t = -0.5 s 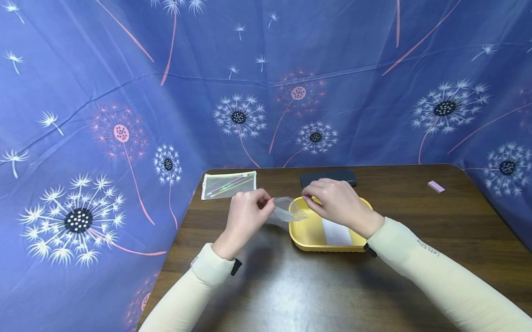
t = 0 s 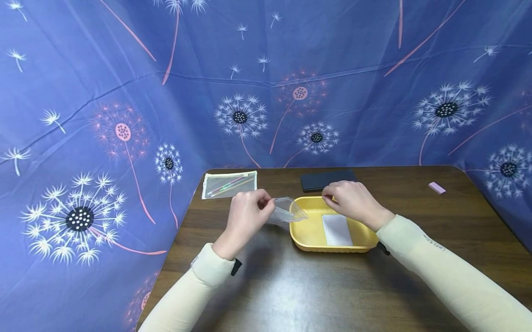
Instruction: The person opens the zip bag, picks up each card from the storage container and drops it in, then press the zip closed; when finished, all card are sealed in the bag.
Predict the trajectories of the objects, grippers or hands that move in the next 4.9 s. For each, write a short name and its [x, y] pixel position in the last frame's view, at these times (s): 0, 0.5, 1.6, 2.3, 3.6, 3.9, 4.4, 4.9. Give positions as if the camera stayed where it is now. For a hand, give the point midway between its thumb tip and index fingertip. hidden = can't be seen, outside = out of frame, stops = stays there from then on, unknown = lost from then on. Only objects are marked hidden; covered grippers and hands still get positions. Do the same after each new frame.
thin white card: [337, 231] [337, 231] [337, 231] [334, 226] [306, 222] [285, 205] hidden hidden
right hand: [331, 200] [341, 212] [342, 228] [343, 219] [346, 212] [342, 198] [331, 202] [318, 213]

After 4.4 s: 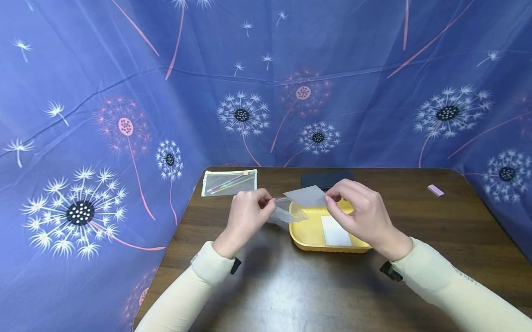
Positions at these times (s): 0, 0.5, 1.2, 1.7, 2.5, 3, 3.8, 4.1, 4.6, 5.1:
thin white card: [306, 196] [296, 210] [287, 211] [283, 213] [281, 214] [280, 214] hidden hidden hidden hidden
right hand: [334, 202] [320, 213] [303, 214] [297, 215] [294, 214] [295, 214] [317, 203] [329, 202] [341, 207] [342, 222]

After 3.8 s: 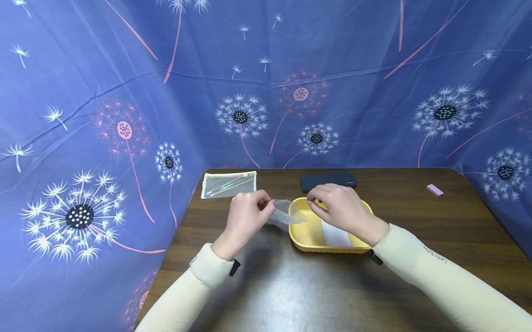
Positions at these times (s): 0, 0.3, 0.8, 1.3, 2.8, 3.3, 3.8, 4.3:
thin white card: [336, 235] [336, 235] [336, 235] [336, 235] [336, 227] [335, 231] [317, 204] [295, 189]
right hand: [316, 204] [328, 203] [340, 207] [341, 223] [350, 220] [352, 223] [343, 201] [331, 192]

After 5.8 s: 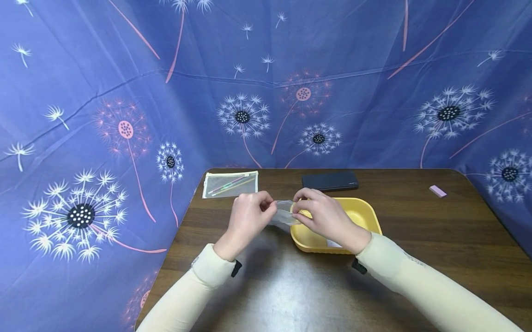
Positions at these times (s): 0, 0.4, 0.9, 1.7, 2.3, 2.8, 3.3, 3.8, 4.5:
right hand: [299, 217] [295, 216] [292, 216] [293, 216] [297, 213] [315, 203] [335, 206] [346, 219] [346, 231]

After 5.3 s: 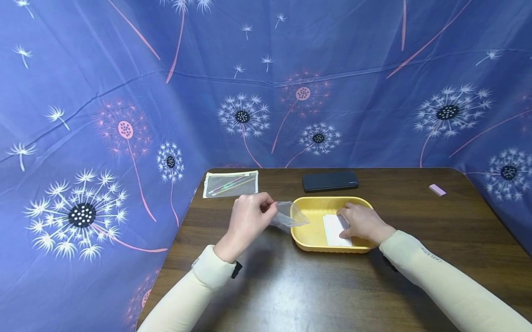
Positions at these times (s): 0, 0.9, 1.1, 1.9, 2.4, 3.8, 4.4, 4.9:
thin white card: [337, 231] [339, 228] [340, 228] [335, 221] [323, 199] [294, 212] [290, 214] [288, 215]
right hand: [346, 228] [353, 216] [355, 216] [346, 212] [341, 199] [311, 217] [303, 217] [297, 217]

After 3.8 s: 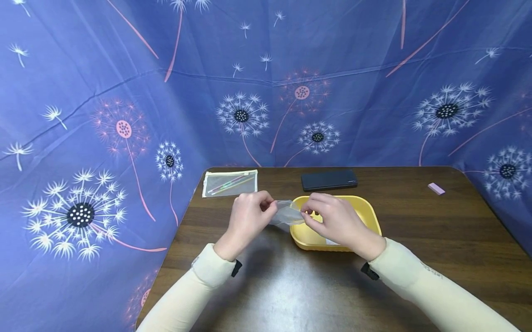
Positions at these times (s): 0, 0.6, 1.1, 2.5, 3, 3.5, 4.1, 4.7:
right hand: [310, 216] [302, 216] [296, 216] [293, 218] [295, 213] [322, 197] [339, 219] [341, 231]

